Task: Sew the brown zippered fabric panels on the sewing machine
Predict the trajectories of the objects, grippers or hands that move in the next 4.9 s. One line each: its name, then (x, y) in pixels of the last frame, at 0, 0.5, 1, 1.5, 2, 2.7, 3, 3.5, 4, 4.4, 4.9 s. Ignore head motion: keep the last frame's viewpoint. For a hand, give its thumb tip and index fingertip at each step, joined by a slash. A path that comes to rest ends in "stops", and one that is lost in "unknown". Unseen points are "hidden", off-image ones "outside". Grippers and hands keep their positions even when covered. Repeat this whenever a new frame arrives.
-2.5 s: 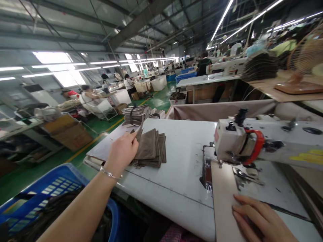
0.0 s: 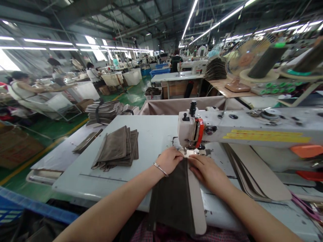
brown zippered fabric panel: (173, 196) (175, 189) (176, 187) (174, 178) (176, 176) (175, 186) (173, 171) (173, 168) (174, 166) (172, 153) (174, 154)
beige rounded strip: (196, 195) (196, 192) (197, 193) (196, 194) (195, 191) (195, 190) (194, 189) (192, 174) (192, 169) (191, 166) (191, 160)
left hand: (182, 157)/(184, 160) (183, 154)/(183, 155) (183, 151)/(183, 152) (181, 218)/(191, 215) (182, 197)/(190, 188) (184, 168)/(188, 158) (187, 196)/(190, 179) (186, 200)/(191, 196) (189, 194)/(194, 191) (188, 172)/(192, 163) (184, 179)/(189, 177)
right hand: (194, 168)/(188, 160) (192, 168)/(187, 157) (192, 167)/(187, 156) (197, 190)/(190, 178) (196, 190)/(188, 177) (196, 188)/(187, 175) (197, 188)/(188, 176) (198, 188)/(189, 176) (198, 188)/(189, 175) (198, 187)/(189, 174) (198, 184)/(189, 173)

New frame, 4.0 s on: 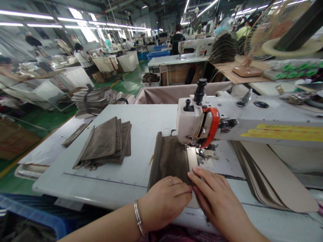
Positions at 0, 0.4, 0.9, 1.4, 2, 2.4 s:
brown zippered fabric panel: (172, 165) (169, 150) (171, 150) (169, 142) (169, 135) (169, 130)
beige rounded strip: (193, 169) (192, 165) (192, 158) (193, 153) (192, 151) (191, 151)
left hand: (189, 201)/(195, 196) (188, 173)/(193, 162) (183, 183)/(189, 178) (184, 169)/(185, 167) (182, 160)/(186, 158) (183, 155)/(186, 152)
right hand: (199, 190)/(190, 176) (199, 189)/(190, 175) (199, 186)/(189, 173) (196, 176)/(188, 162) (192, 174)/(187, 160) (189, 170)/(187, 154)

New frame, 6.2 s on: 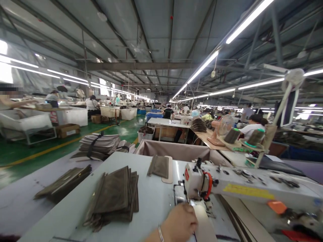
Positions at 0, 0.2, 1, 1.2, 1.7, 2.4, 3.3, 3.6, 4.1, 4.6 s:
brown zippered fabric panel: (110, 193) (110, 193) (110, 193) (110, 193) (110, 193) (110, 193) (117, 188) (158, 232) outside outside
beige rounded strip: (204, 225) outside outside outside outside outside (195, 241) outside outside outside
left hand: (200, 227)/(197, 228) (196, 225)/(197, 226) (192, 232)/(195, 221) (192, 231)/(194, 218) (191, 231)/(193, 216) (190, 229)/(193, 216) (112, 195)/(114, 190) outside (170, 211)/(168, 205) (185, 210)/(186, 211)

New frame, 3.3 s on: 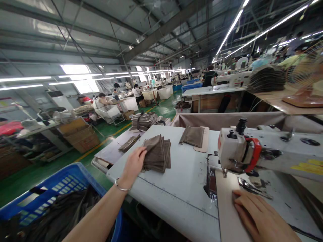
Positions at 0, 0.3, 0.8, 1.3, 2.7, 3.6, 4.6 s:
brown zippered fabric panel: (152, 150) (187, 187) (186, 197) (205, 225) (209, 219) (211, 202) (211, 215)
beige rounded strip: (230, 208) (235, 224) (237, 232) (245, 240) (246, 235) (247, 237) (243, 228)
left hand: (146, 153)/(148, 151) (189, 215)/(187, 207) (201, 175)/(198, 170) (219, 179)/(220, 180) (220, 173)/(220, 176) outside (225, 191)/(230, 184)
right hand: (237, 213)/(234, 203) (239, 210)/(235, 204) (240, 202)/(228, 189) (239, 199)/(230, 183) (239, 200)/(228, 180) (245, 234)/(233, 212) (247, 236)/(232, 211)

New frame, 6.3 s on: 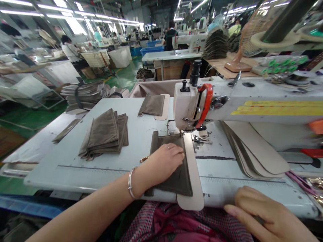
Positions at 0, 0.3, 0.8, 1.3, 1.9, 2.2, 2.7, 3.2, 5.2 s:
brown zippered fabric panel: (171, 168) (170, 160) (168, 161) (167, 157) (167, 140) (167, 139) (165, 130) (164, 122) hidden
beige rounded strip: (193, 171) (193, 169) (192, 168) (190, 163) (189, 148) (188, 146) (188, 140) (186, 137) hidden
beige rounded strip: (258, 148) (258, 148) (258, 148) (258, 148) (258, 148) (258, 148) (258, 148) (258, 148) (214, 174)
left hand: (184, 166)/(186, 160) (186, 201)/(190, 195) (185, 200)/(189, 195) (181, 191)/(185, 187) (180, 165)/(185, 162) (180, 166)/(185, 163) (179, 154)/(182, 152) (179, 145)/(182, 144) unknown
right hand: (228, 209)/(239, 223) (201, 195)/(194, 193) (201, 200)/(190, 190) (199, 195)/(189, 186) (197, 175)/(187, 168) (196, 174)/(186, 164) (192, 162)/(185, 152) (189, 157)/(184, 143) (245, 198)/(237, 180)

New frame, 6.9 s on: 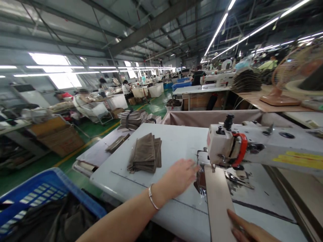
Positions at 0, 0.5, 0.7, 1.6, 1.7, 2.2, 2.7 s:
brown zippered fabric panel: (143, 151) (151, 141) (178, 182) (195, 210) (195, 211) (201, 209) (203, 209)
beige rounded strip: (224, 217) (223, 216) (223, 216) (231, 225) (232, 224) (234, 221) (234, 226)
left hand: (193, 177)/(198, 167) (158, 160)/(160, 156) (194, 210)/(191, 203) (210, 172)/(210, 175) (212, 174)/(211, 176) (210, 170)/(211, 171) (211, 171)/(212, 171)

